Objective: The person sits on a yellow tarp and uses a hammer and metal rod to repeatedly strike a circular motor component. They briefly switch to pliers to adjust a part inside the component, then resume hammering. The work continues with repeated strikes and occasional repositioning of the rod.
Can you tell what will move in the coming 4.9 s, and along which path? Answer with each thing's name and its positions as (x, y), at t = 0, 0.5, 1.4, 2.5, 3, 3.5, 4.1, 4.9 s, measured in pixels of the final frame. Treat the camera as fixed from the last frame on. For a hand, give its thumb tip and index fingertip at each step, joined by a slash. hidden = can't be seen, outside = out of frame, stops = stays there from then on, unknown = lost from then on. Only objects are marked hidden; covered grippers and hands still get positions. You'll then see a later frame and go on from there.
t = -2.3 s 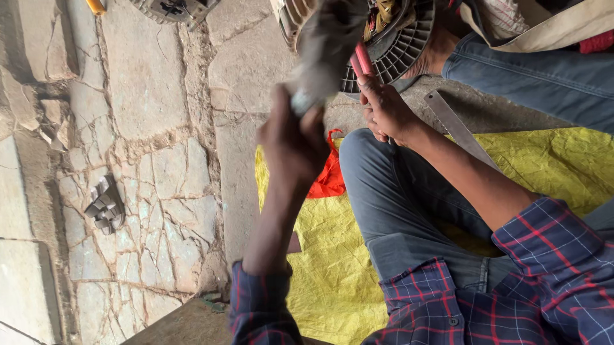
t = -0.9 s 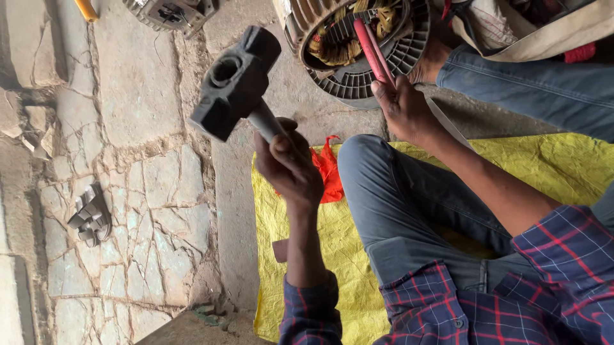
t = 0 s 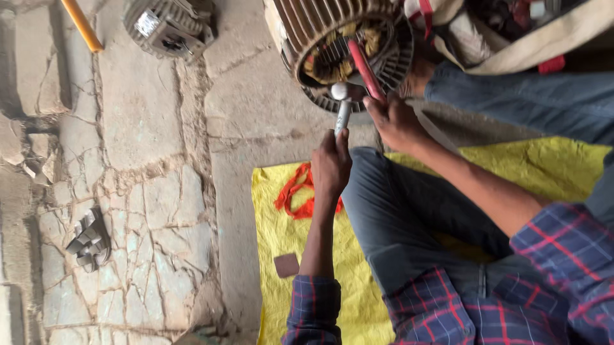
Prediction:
metal-handled hammer: (342, 120) (261, 125) (309, 237) (293, 181) (335, 115) (316, 119) (316, 146) (294, 156)
red-handled pliers: (370, 81) (367, 84) (458, 151) (460, 145) stops
long metal saw blade: (439, 135) (439, 135) (481, 226) (362, 148) (376, 157) (378, 167) (364, 170) (363, 153)
left hand: (343, 122)/(341, 135) (278, 146)/(295, 140) (314, 232)/(321, 243) (298, 196)/(275, 174) (341, 132)/(320, 99) (326, 133)/(300, 105) (322, 155)/(300, 128) (301, 166)/(280, 143)
right hand: (368, 99)/(377, 100) (361, 100)/(376, 108) (448, 179)/(469, 144) (361, 133)/(360, 148) (373, 137)/(375, 154) (380, 158)/(385, 175) (372, 182)/(376, 192) (363, 155)/(371, 166)

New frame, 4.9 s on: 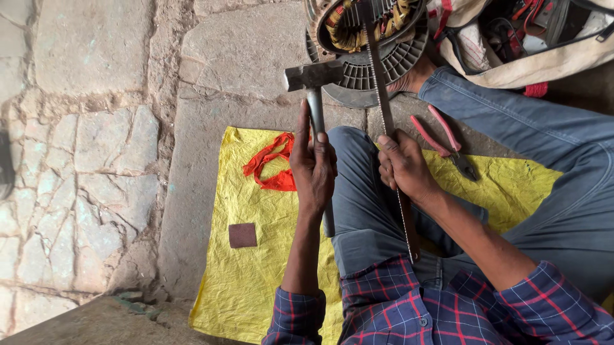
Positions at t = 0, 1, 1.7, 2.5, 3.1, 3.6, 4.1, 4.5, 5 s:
metal-handled hammer: (318, 120) (334, 92) (340, 85) (332, 86) (307, 114) (337, 73) (351, 82) (338, 86) (331, 123)
long metal saw blade: (390, 132) (377, 131) (375, 138) (372, 143) (372, 140) (371, 129) (371, 131) (365, 136) (375, 151)
left hand: (324, 131)/(303, 102) (341, 114)/(317, 78) (337, 97)/(332, 62) (335, 98)/(331, 64) (310, 130)/(299, 98) (343, 92)/(343, 59) (346, 99)/(355, 67) (341, 102)/(340, 66) (333, 139)/(332, 107)
right hand: (382, 136)/(385, 149) (372, 131)/(367, 146) (371, 132)/(362, 147) (368, 142)/(369, 157) (366, 145)/(364, 160) (370, 125)/(368, 146) (365, 118)/(361, 140) (361, 111)/(362, 132) (369, 153)/(370, 165)

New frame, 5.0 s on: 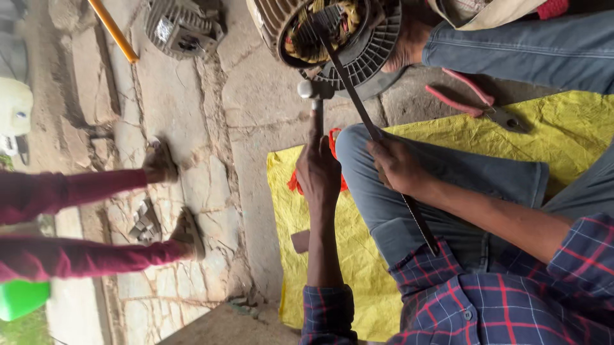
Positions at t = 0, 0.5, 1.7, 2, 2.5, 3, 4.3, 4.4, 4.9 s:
metal-handled hammer: (317, 125) (323, 85) (310, 90) (298, 89) (307, 95) (300, 114) (307, 98) (301, 97) (338, 157)
long metal saw blade: (374, 136) (368, 119) (367, 138) (367, 136) (372, 140) (363, 147) (364, 133) (360, 126) (377, 130)
left hand: (325, 139)/(312, 111) (328, 96)/(316, 58) (312, 106)/(300, 81) (311, 104)/(299, 75) (313, 105)/(301, 73) (306, 121)/(292, 95) (314, 105)/(301, 76) (311, 111)/(297, 84) (348, 165)/(328, 141)
right hand: (368, 140)/(374, 151) (355, 99)/(367, 120) (358, 138)/(369, 156) (361, 142)/(369, 158) (363, 135)/(371, 152) (357, 142)/(366, 161) (354, 118)/(362, 137) (354, 117)/(364, 134) (372, 118)/(377, 139)

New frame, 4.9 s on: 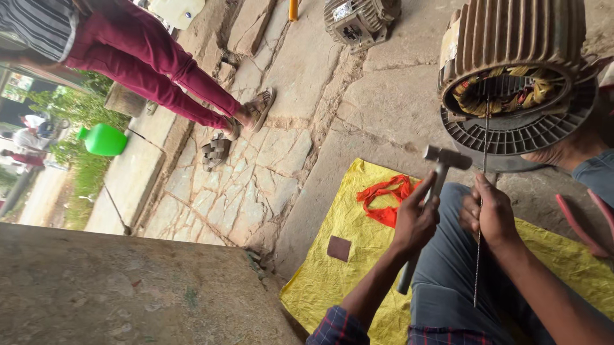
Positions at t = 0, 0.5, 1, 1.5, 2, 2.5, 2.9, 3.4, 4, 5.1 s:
metal-handled hammer: (434, 194) (438, 207) (441, 205) (445, 204) (412, 168) (418, 168) (417, 162) (451, 142) (423, 143) (431, 141)
long metal saw blade: (483, 192) (476, 188) (466, 199) (500, 174) (501, 173) (493, 176) (498, 174) (500, 173) (502, 173) (497, 175)
left hand: (439, 204)/(433, 175) (443, 213)/(437, 184) (444, 211)/(438, 184) (447, 210)/(441, 183) (414, 182)/(405, 156) (419, 183)/(411, 155) (421, 177)/(409, 150) (457, 156)/(443, 125) (428, 156)/(412, 131) (436, 157)/(422, 129)
right hand: (484, 180)/(477, 199) (478, 195)/(464, 206) (468, 205)/(465, 222) (498, 206)/(498, 222) (496, 202)/(493, 212) (490, 197)/(487, 207) (492, 200)/(494, 217) (492, 202)/(495, 222) (496, 199)/(498, 217) (492, 202)/(490, 217)

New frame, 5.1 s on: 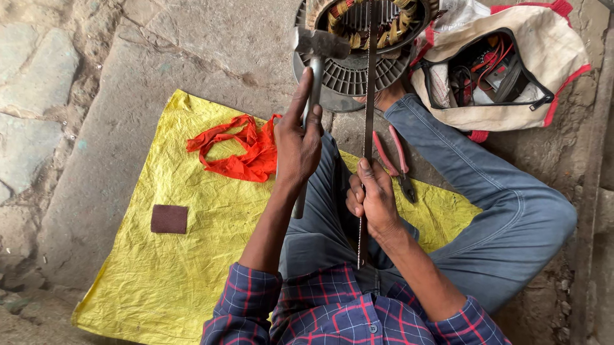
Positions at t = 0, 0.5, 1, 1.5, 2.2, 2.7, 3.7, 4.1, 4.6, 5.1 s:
metal-handled hammer: (315, 90) (317, 80) (322, 71) (319, 83) (314, 79) (341, 78) (345, 79) (344, 78) (360, 73) (317, 109)
long metal saw blade: (368, 134) (363, 132) (365, 132) (366, 133) (368, 133) (372, 132) (383, 141) (381, 138) (387, 135) (379, 144)
left hand: (318, 110)/(306, 72) (321, 106)/(311, 67) (325, 97)/(317, 57) (322, 106)/(312, 68) (319, 100)/(307, 61) (341, 97)/(336, 56) (344, 101)/(348, 58) (347, 98)/(347, 50) (353, 96)/(348, 52) (321, 121)/(310, 85)
right hand: (363, 160)/(359, 175) (358, 156)/(354, 173) (360, 161)/(356, 175) (360, 163)/(356, 176) (364, 163)/(360, 178) (363, 164)/(360, 180) (380, 170)/(377, 188) (374, 170)/(372, 183) (380, 168)/(380, 188) (376, 180)/(373, 190)

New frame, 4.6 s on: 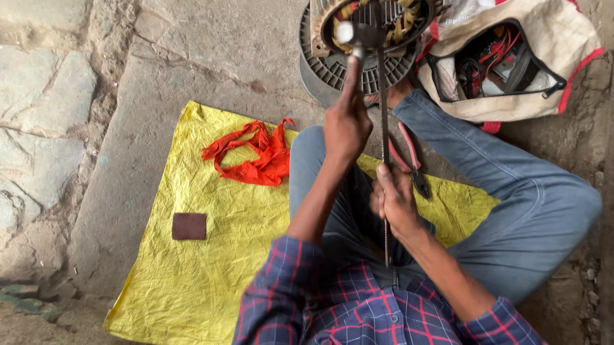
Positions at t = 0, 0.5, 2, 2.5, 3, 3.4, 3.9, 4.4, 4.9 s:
metal-handled hammer: (355, 77) (315, 113) (346, 74) (346, 73) (335, 85) (333, 79) (341, 73) (323, 89) (342, 86)
long metal saw blade: (385, 134) (377, 143) (381, 127) (373, 123) (373, 126) (378, 117) (376, 119) (376, 117) (373, 125)
left hand: (349, 99)/(342, 57) (320, 124)/(306, 90) (354, 95)/(342, 54) (349, 98)/(338, 57) (342, 110)/(331, 67) (344, 98)/(323, 63) (356, 98)/(343, 53) (335, 109)/(313, 80) (347, 105)/(336, 64)
right hand: (381, 167)/(382, 187) (377, 179)/(374, 189) (381, 135)/(381, 154) (373, 134)/(375, 150) (376, 134)/(376, 158) (380, 120)/(376, 136) (374, 115)/(375, 133) (379, 125)/(376, 141) (377, 141)/(368, 150)

